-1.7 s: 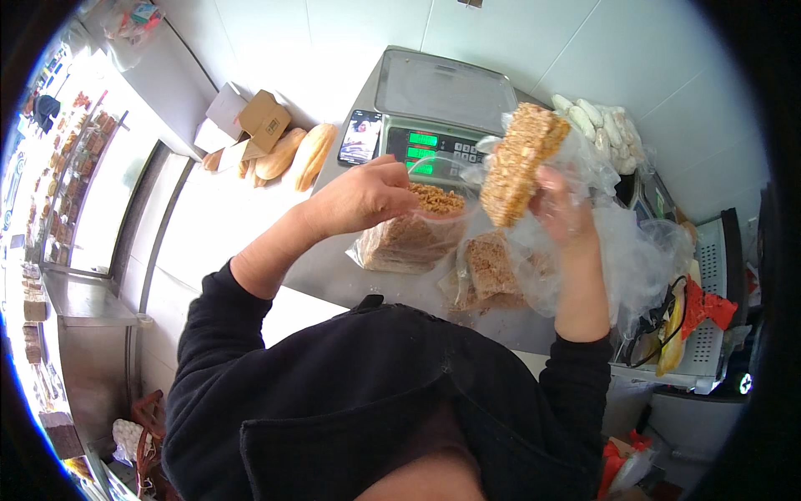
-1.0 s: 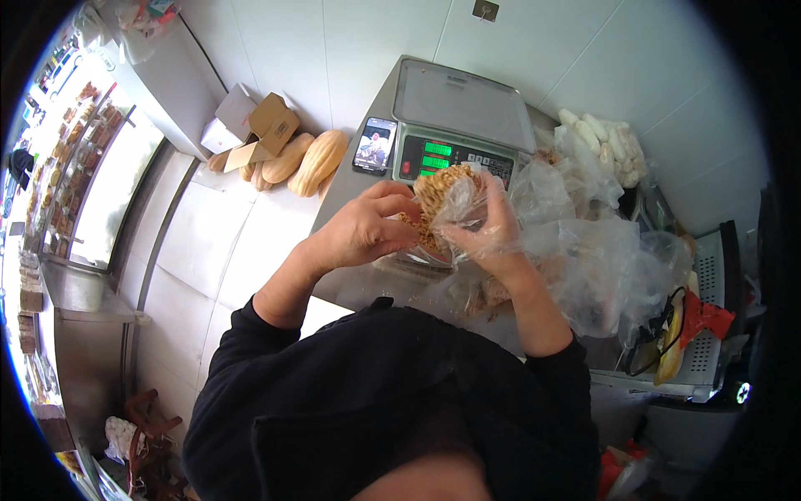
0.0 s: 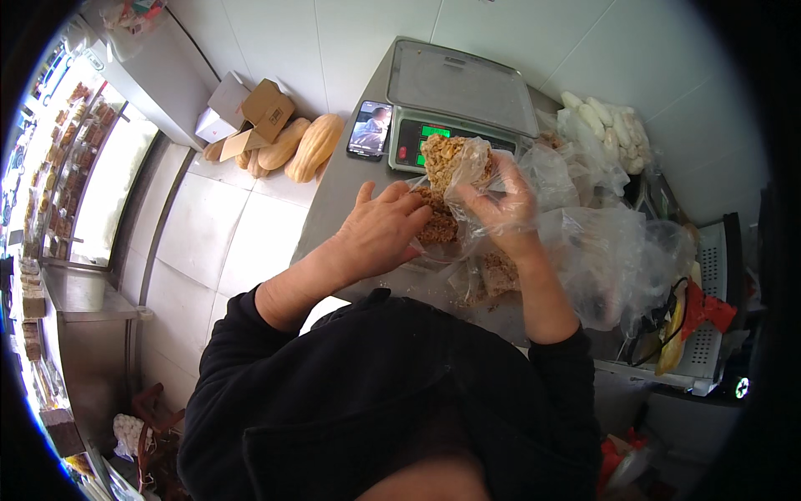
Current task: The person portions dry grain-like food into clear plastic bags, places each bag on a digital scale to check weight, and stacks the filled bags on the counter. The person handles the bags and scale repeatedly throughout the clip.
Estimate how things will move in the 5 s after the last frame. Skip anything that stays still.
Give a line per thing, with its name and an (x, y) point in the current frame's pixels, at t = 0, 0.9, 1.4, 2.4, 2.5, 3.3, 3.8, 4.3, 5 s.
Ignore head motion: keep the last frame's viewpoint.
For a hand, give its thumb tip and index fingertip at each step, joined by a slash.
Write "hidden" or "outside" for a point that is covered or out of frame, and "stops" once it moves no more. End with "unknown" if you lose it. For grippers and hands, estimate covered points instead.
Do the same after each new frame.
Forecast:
golden grain brittle bar: (453, 167) (451, 172) (453, 176) (438, 184) (432, 186) (481, 157) (458, 174) stops
left hand: (413, 251)/(426, 214) (415, 253)/(419, 215) (426, 258)/(415, 225) (405, 243)/(403, 215) (396, 240)/(400, 215) (414, 242)/(421, 212) (420, 254)/(430, 213) (415, 211)/(405, 211) (404, 206)/(402, 209)
right hand: (459, 188)/(475, 156) (459, 192)/(468, 164) (460, 199)/(473, 169) (455, 206)/(463, 175) (448, 205)/(459, 176) (492, 185)/(499, 148) (471, 200)/(480, 165) (479, 197)/(485, 165) (476, 196)/(481, 169)

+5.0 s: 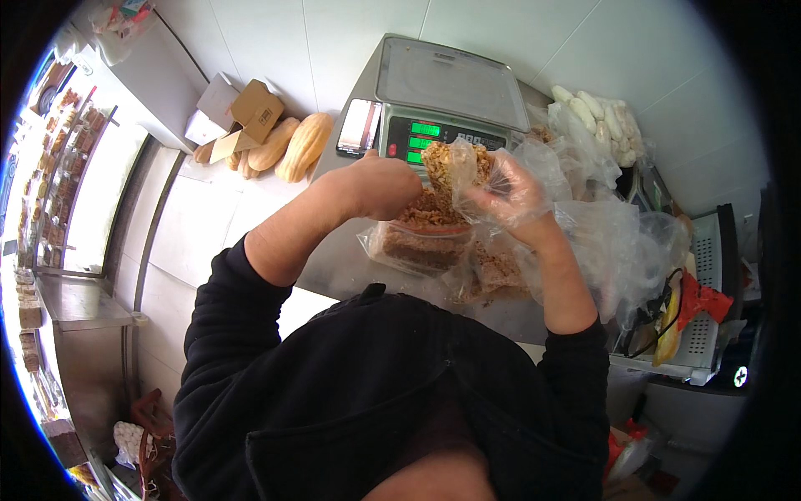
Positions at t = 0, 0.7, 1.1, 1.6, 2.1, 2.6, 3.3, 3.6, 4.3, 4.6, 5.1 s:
clear zip bag of grain bars: (419, 234) (428, 234) (431, 238) (434, 231) (446, 228) (446, 229) (426, 218) stops
golden grain brittle bar: (454, 170) (459, 166) (449, 179) (464, 159) (552, 237) (539, 241) stops
left hand: (395, 204)/(393, 207) (402, 212)/(401, 206) (386, 198)/(390, 171) (394, 193)/(398, 175) (399, 207)/(401, 203) (404, 208)/(407, 204) (440, 215)/(450, 195) (519, 260)/(539, 228) (515, 289)/(514, 278) (512, 297)/(516, 285) (498, 316)/(511, 308)
right hand: (468, 192)/(472, 164) (460, 191)/(465, 158) (440, 202)/(449, 178) (465, 181)/(464, 138) (551, 233)/(551, 231) (573, 226)/(571, 236) (648, 249)/(638, 237) (542, 272)/(540, 209) (576, 241)/(554, 178) (587, 291)/(572, 200) (552, 210)/(556, 146)

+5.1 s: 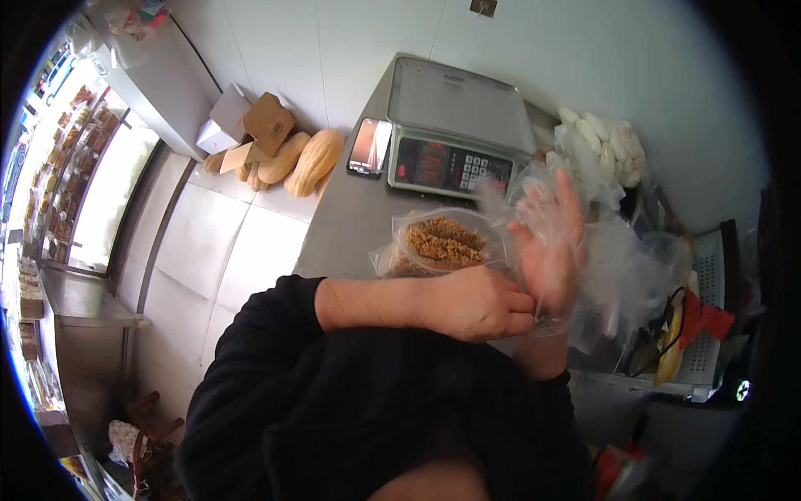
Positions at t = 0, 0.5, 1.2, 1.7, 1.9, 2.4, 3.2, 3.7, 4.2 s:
golden grain brittle bar: (541, 265) (541, 265) (541, 265) (541, 265) (541, 265) (541, 265) (533, 262) (591, 237) (474, 205)
golden grain brittle bar: (442, 245) (442, 245) (426, 234) (429, 231) (444, 226) (588, 229) (561, 252) stops
left hand: (499, 336)/(512, 328) (413, 227)/(400, 223) (403, 255)/(394, 255) (406, 273)/(405, 234) (410, 277)/(416, 222) (404, 272)/(413, 241) (400, 275)/(414, 248) stops
right hand: (553, 235)/(559, 172) (439, 237)/(451, 233) (445, 239)/(452, 238) (452, 246)/(459, 237) (461, 242)/(463, 232) (596, 234)/(593, 238) (527, 273)/(541, 274) (601, 256)/(580, 237) (470, 229)/(477, 183)

